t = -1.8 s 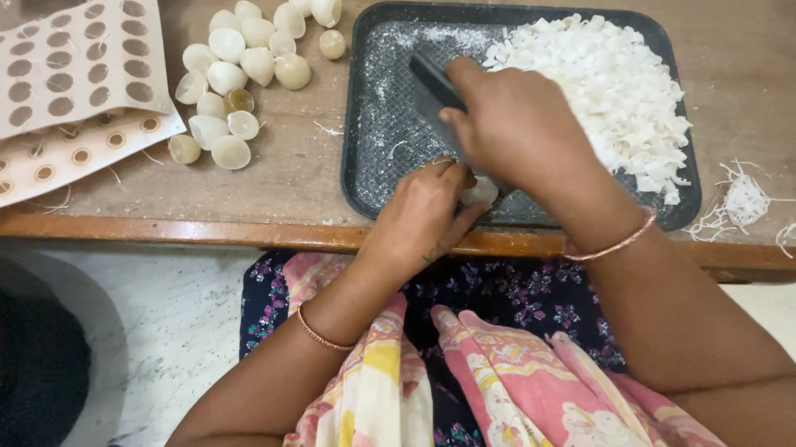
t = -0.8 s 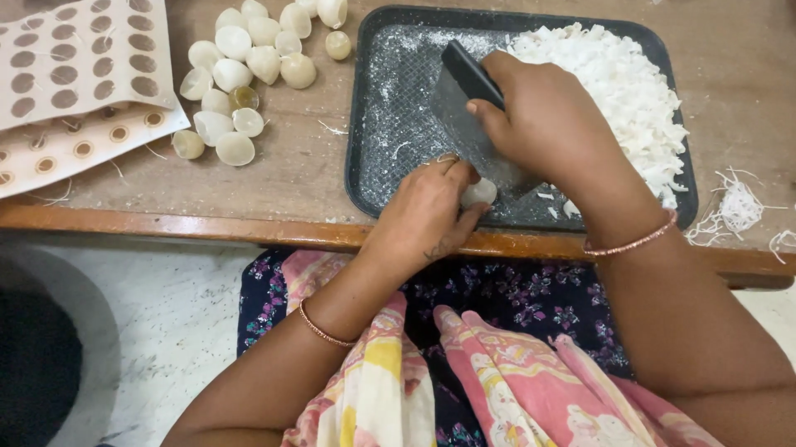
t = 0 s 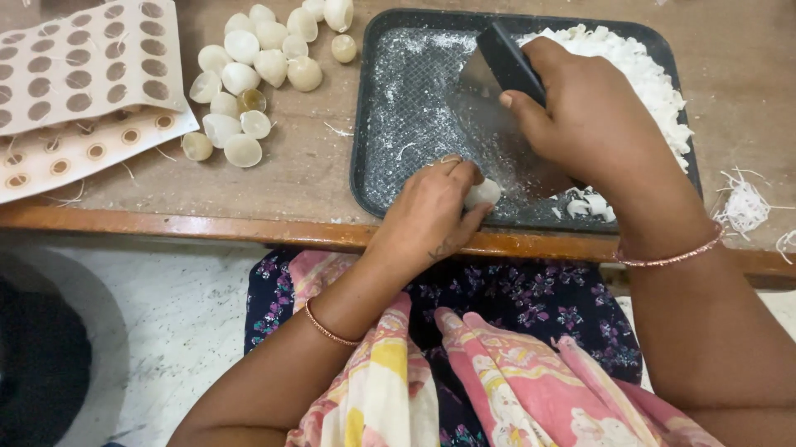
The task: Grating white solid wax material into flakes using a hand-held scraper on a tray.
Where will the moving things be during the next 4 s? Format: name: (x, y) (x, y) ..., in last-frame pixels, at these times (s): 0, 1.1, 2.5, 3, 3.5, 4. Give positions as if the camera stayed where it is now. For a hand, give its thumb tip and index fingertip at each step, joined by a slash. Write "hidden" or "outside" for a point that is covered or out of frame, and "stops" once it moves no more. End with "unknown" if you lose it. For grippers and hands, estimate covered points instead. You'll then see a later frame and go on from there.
metal scraper with black handle: (501, 109) (522, 110) (432, 88) (535, 111) (500, 100) (477, 104)
right hand: (511, 101)/(532, 74) (530, 88)/(547, 67) (439, 111)/(457, 82) (544, 96)/(565, 66) (507, 88)/(525, 59) (480, 86)/(501, 68)

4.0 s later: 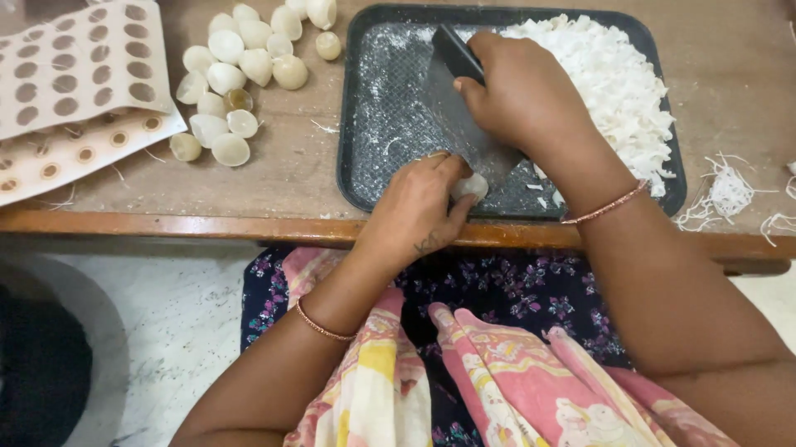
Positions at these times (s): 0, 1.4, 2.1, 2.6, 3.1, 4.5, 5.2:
metal scraper with black handle: (459, 102) (504, 101) (444, 98) (438, 94) (442, 102) (438, 108) (452, 109)
right hand: (461, 84)/(481, 66) (514, 78)/(532, 46) (453, 113)/(476, 77) (446, 101)/(470, 71) (450, 104)/(471, 71) (450, 117)/(464, 80) (466, 129)/(488, 91)

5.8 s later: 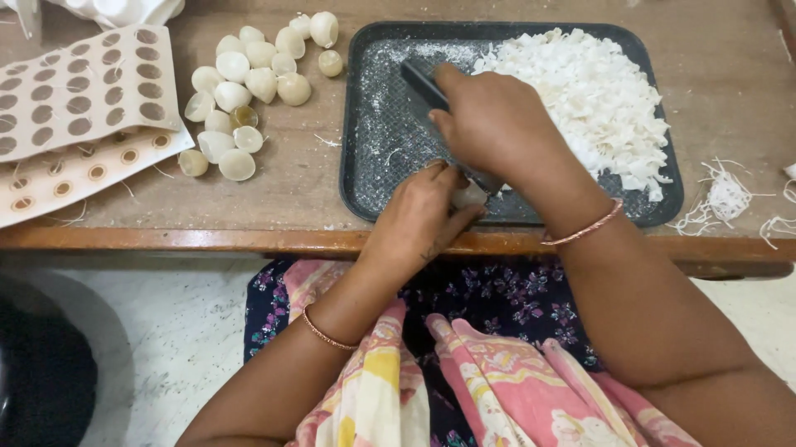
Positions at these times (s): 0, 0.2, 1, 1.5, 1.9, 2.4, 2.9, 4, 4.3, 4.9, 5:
metal scraper with black handle: (430, 109) (487, 115) (509, 126) (448, 127) (497, 108) (486, 114) (502, 108) (442, 83) (434, 83) (532, 116) (522, 118)
right hand: (437, 116)/(448, 91) (491, 106)/(512, 90) (515, 98)/(532, 77) (462, 149)/(478, 122) (506, 97)/(524, 81) (495, 117)/(519, 93) (514, 102)/(537, 83) (450, 102)/(470, 80) (443, 108)/(459, 78) (545, 91)/(567, 68) (537, 99)/(558, 78)

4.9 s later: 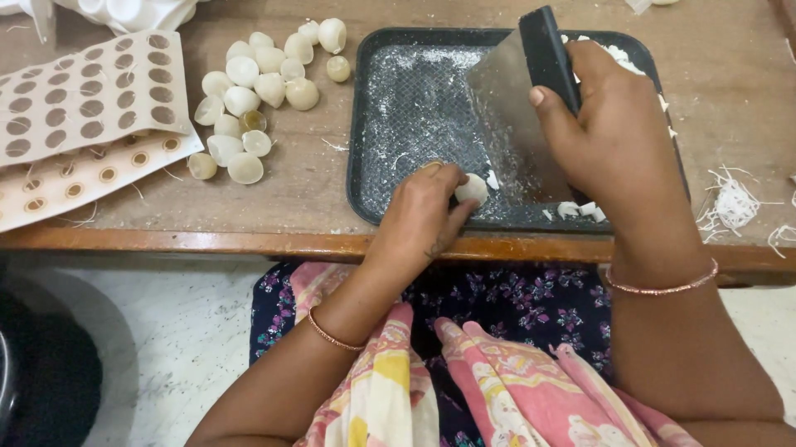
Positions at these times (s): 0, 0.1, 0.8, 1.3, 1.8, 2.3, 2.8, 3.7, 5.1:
metal scraper with black handle: (524, 114) (514, 117) (475, 106) (466, 104) (441, 104) (456, 113) (443, 101) (491, 121) (439, 123)
right hand: (534, 91)/(556, 69) (528, 98)/(548, 78) (483, 110)/(509, 89) (466, 85)/(485, 66) (448, 110)/(464, 86) (468, 121)/(486, 92) (452, 110)/(459, 83) (488, 95)/(496, 63) (452, 135)/(465, 101)

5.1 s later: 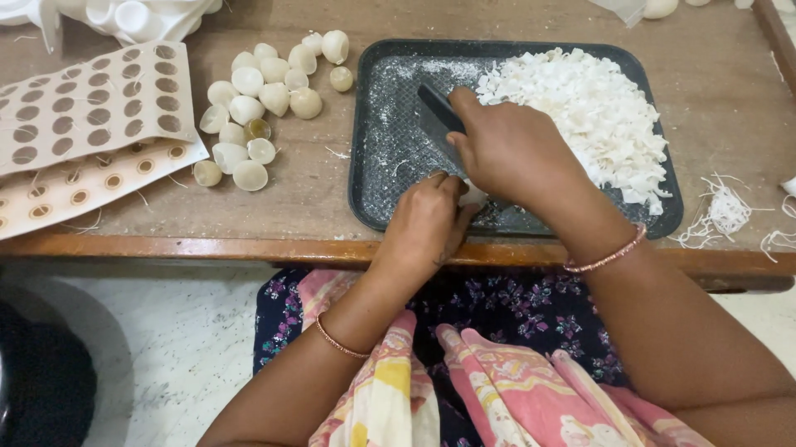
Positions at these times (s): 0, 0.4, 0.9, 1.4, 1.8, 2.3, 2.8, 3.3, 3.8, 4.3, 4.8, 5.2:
metal scraper with black handle: (440, 128) (485, 124) (485, 123) (438, 115) (445, 130) (457, 135) (463, 126) (487, 124) (395, 125) (520, 134) (463, 123) (421, 128)
small translucent white wax piece: (473, 195) (472, 195) (472, 195) (472, 194) (477, 211) (474, 207) (476, 201) (474, 205) (478, 206) stops
left hand: (474, 205)/(458, 194) (469, 207)/(471, 172) (472, 207)/(466, 187) (473, 202)/(464, 184) (477, 223)/(468, 200) (473, 217)/(468, 190) (473, 213)/(471, 185) (477, 214)/(468, 196) (471, 228)/(465, 209) (486, 217)/(469, 204) (484, 220)/(467, 204) (482, 225)/(468, 205)
right hand: (452, 139)/(465, 106) (485, 113)/(495, 91) (498, 121)/(516, 104) (446, 116)/(460, 86) (452, 120)/(467, 97) (464, 132)/(481, 95) (464, 114)/(474, 93) (493, 126)/(512, 107) (429, 150)/(428, 127) (534, 122)/(551, 101) (476, 138)/(494, 112) (430, 150)/(440, 128)

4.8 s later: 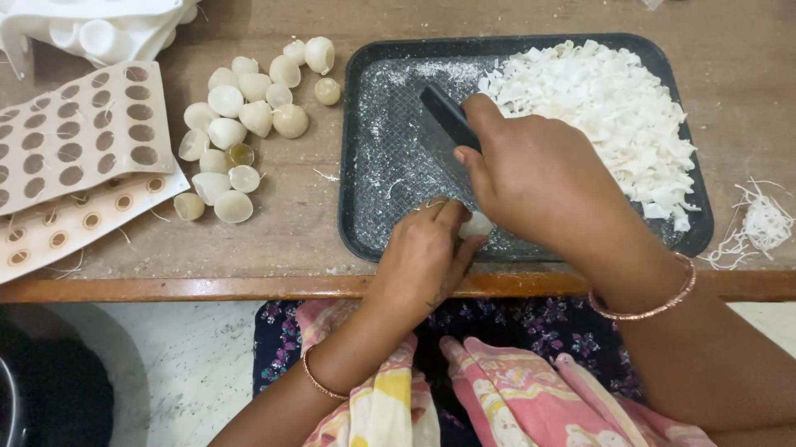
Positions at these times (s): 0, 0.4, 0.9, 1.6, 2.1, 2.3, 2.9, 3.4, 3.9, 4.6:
metal scraper with black handle: (448, 139) (403, 147) (490, 151) (394, 143) (492, 149) (478, 146) (422, 135) (503, 147) (440, 138) (455, 143)
right hand: (463, 155)/(482, 125) (414, 171)/(424, 145) (500, 153)/(520, 123) (413, 172)/(425, 149) (507, 144)/(528, 114) (497, 146)/(517, 118) (430, 145)/(448, 124) (518, 128)/(534, 112) (456, 159)/(475, 123) (456, 136)/(468, 120)

